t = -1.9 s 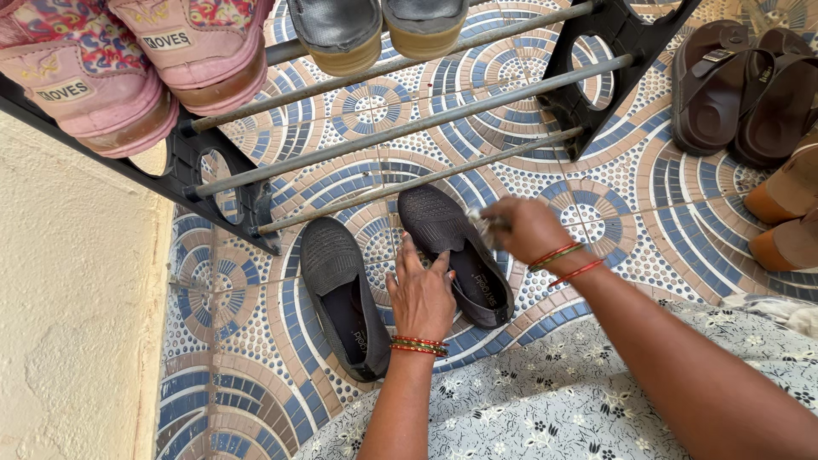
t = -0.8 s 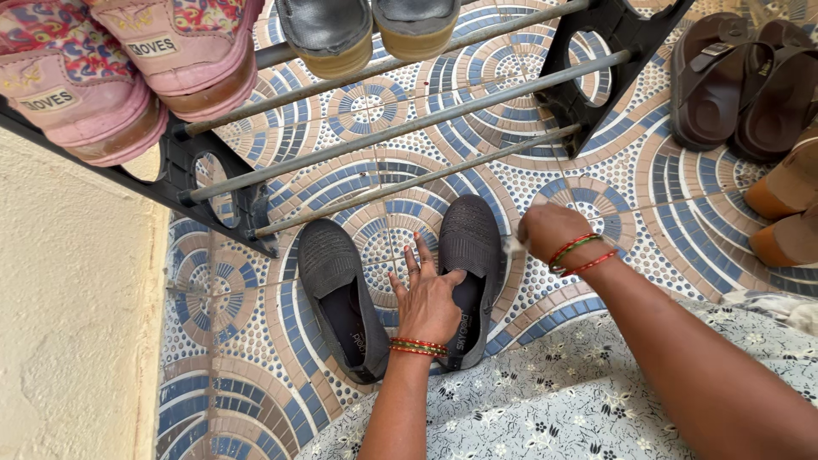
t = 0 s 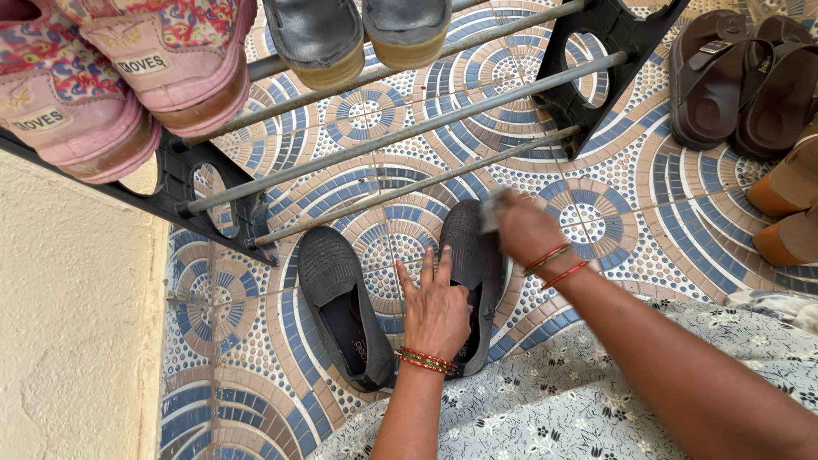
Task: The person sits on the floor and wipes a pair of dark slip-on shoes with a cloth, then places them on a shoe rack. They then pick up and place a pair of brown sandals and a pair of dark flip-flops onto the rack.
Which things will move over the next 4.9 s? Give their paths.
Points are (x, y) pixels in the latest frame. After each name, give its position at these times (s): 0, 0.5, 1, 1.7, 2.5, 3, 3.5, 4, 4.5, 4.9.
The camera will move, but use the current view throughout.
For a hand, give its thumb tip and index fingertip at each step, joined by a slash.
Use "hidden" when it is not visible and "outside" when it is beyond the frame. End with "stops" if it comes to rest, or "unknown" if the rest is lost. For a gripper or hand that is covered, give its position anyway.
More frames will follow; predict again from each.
small grey-white cloth: (492, 211) (496, 197) (507, 187) (497, 233) (471, 271) (516, 312) (492, 288) (467, 228) (464, 236) (455, 214)
left hand: (465, 310)/(458, 309) (465, 312)/(461, 303) (460, 314)/(460, 295) (449, 312)/(462, 289) (444, 274)/(440, 268) (457, 274)/(437, 266) (451, 277)/(450, 249) (474, 275)/(449, 249) (475, 275)/(424, 241) (479, 279)/(408, 245)
right hand: (510, 230)/(498, 221) (511, 210)/(510, 198) (521, 200)/(514, 193) (507, 242)/(513, 240) (493, 265)/(484, 269) (516, 293)/(501, 296) (504, 274)/(491, 279) (473, 238)/(471, 221) (477, 242)/(465, 233) (467, 221)/(450, 209)

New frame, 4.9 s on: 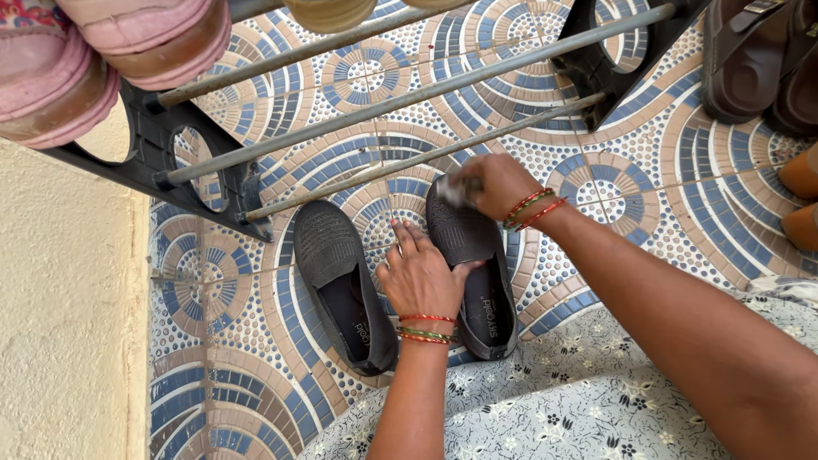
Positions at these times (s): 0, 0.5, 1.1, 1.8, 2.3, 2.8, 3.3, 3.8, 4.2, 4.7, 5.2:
dark grey slip-on shoe: (472, 266) (475, 270) (472, 273) (462, 283) (465, 293) (463, 280) (465, 292) (387, 273) (273, 162) (290, 99) (285, 95)
small grey-white cloth: (456, 190) (456, 243) (494, 222) (529, 372) (528, 314) (585, 301) stops
left hand: (479, 262)/(403, 223) (468, 271)/(386, 218) (472, 272)/(392, 217) (456, 307)/(405, 250) (460, 332)/(432, 340) (476, 349)/(452, 329) (505, 362)/(460, 342) (477, 436)/(399, 396) (333, 313)/(203, 209) (342, 222)/(255, 161) (328, 278)/(309, 300)
right hand: (468, 199)/(450, 185) (454, 221)/(438, 220) (503, 234)/(488, 224) (527, 323)/(507, 318) (516, 292)/(516, 274) (474, 333)/(501, 265) (484, 299)/(502, 271) (477, 315)/(460, 246) (325, 201)/(360, 145) (300, 104)/(335, 83) (484, 238)/(494, 181)

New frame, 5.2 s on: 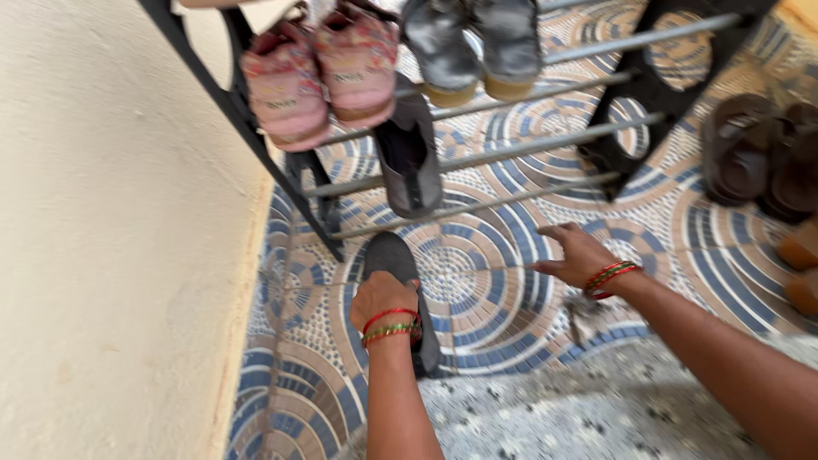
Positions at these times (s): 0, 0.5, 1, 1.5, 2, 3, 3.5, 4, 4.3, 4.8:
dark grey slip-on shoe: (399, 296) (431, 289) (478, 273) (486, 294) (502, 304) (494, 303) (490, 295) (488, 292) (489, 274) (486, 272)
small grey-white cloth: (585, 314) (573, 334) (517, 240) (512, 226) (532, 230) (515, 276) (530, 270) (544, 251) (524, 246) (519, 238)
left hand: (415, 283)/(396, 300) (442, 304)/(454, 298) (493, 298)/(499, 292) (471, 303)/(466, 292) (477, 306)/(474, 294) (465, 301)/(466, 293) (454, 294)/(458, 287) (452, 292)/(451, 292) (468, 280)/(456, 266) (502, 296)/(498, 293)
right hand: (530, 269)/(538, 229) (568, 312)/(569, 313) (511, 258)/(517, 232) (510, 240)/(506, 224) (535, 240)/(526, 234) (524, 279)/(511, 261) (531, 277)/(527, 273) (552, 259)/(547, 246) (526, 255)/(528, 242) (517, 252)/(522, 238)

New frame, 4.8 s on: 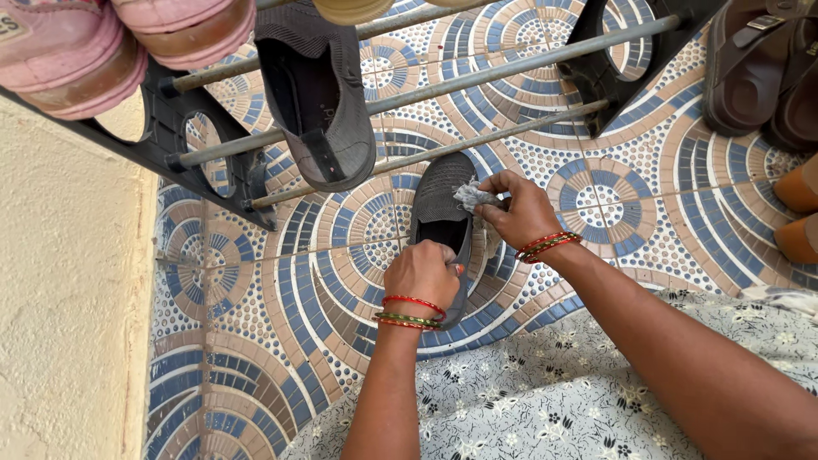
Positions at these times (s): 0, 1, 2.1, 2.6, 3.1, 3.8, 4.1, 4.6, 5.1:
dark grey slip-on shoe: (442, 234) (454, 253) (454, 254) (452, 252) (440, 236) (444, 256) (448, 256) (460, 279) (460, 278)
small grey-white cloth: (476, 198) (471, 229) (476, 245) (474, 254) (461, 245) (512, 203) (454, 220) (453, 232) (454, 235)
left hand: (459, 269)/(454, 264) (452, 258)/(443, 267) (450, 261)/(443, 262) (447, 264)/(443, 262) (461, 283)/(447, 270) (432, 256)/(416, 241) (415, 251)/(424, 231) (425, 265)/(447, 252) (426, 265)/(435, 253)
right hand: (478, 210)/(484, 191) (477, 235)/(469, 223) (488, 246)/(478, 236) (485, 259)/(475, 253) (472, 251)/(459, 245) (515, 209)/(510, 195) (474, 228)/(460, 217) (473, 234)/(454, 225) (490, 231)/(471, 219)

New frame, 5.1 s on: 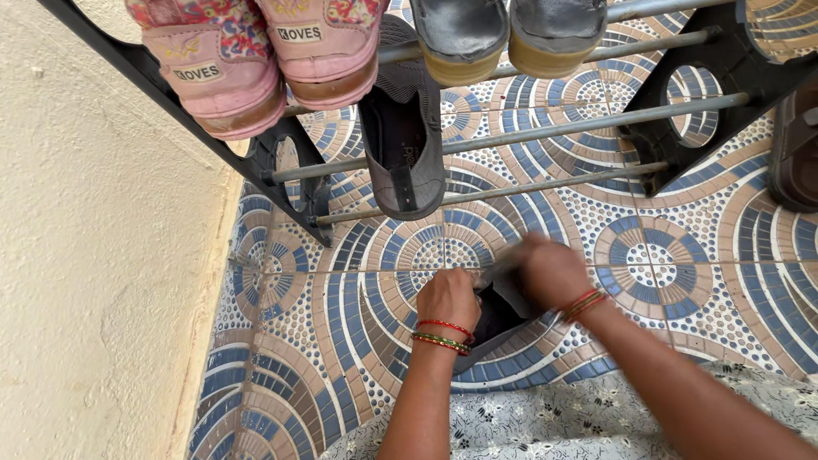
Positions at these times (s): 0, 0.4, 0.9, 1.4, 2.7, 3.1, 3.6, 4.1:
dark grey slip-on shoe: (501, 310) (507, 310) (499, 310) (495, 304) (472, 279) (472, 280) (472, 284) (485, 282)
small grey-white cloth: (496, 268) (498, 273) (504, 273) (524, 266) (532, 266) (534, 255) (527, 321) (526, 245)
left hand: (469, 294)/(478, 284) (473, 297)/(479, 283) (472, 297)/(481, 280) (465, 288)/(466, 287) (497, 359)/(488, 331) (498, 372)/(494, 278) (499, 347)/(491, 273) (505, 323)/(505, 310)
right hand: (533, 268)/(515, 255) (526, 273)/(502, 265) (525, 285)/(499, 267) (536, 281)/(519, 263) (534, 273)/(524, 263) (537, 258)/(529, 244) (495, 306)/(525, 305) (530, 254)/(528, 248)

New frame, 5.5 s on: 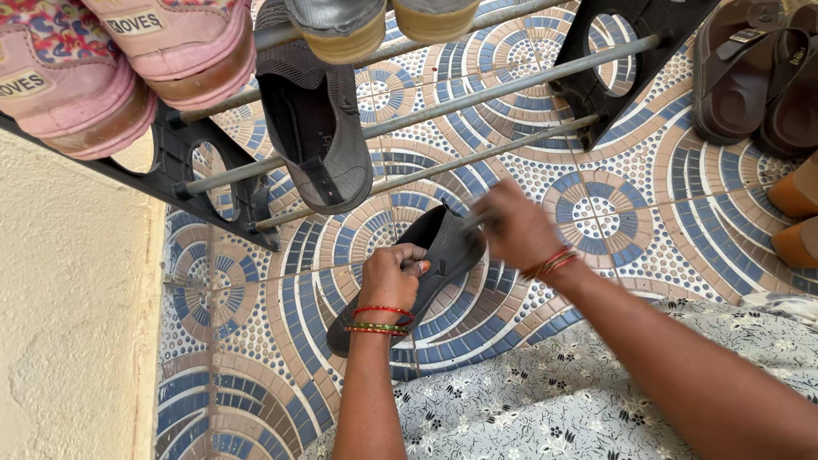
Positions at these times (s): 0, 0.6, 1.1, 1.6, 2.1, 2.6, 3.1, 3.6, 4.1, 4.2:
dark grey slip-on shoe: (412, 275) (424, 290) (432, 279) (434, 279) (450, 265) (463, 248) stops
small grey-white cloth: (477, 224) (477, 236) (447, 241) (486, 254) (509, 217) (433, 252) (479, 252) (462, 230) (474, 208) (498, 189)
left hand: (421, 263)/(425, 255) (450, 298)/(457, 291) (441, 270)/(434, 251) (441, 271)/(439, 254) (407, 255)/(408, 238) (387, 269)/(402, 257) (389, 271)/(404, 258) (391, 271)/(404, 262) (392, 267)/(404, 264) (395, 264)/(403, 270)
right hand: (488, 229)/(478, 220) (481, 255)/(479, 236) (461, 246)/(453, 246) (496, 257)/(490, 251) (512, 224)/(508, 219) (454, 266)/(439, 257) (481, 276)/(485, 276) (481, 248)/(465, 234) (484, 217)/(465, 213) (506, 201)/(487, 190)

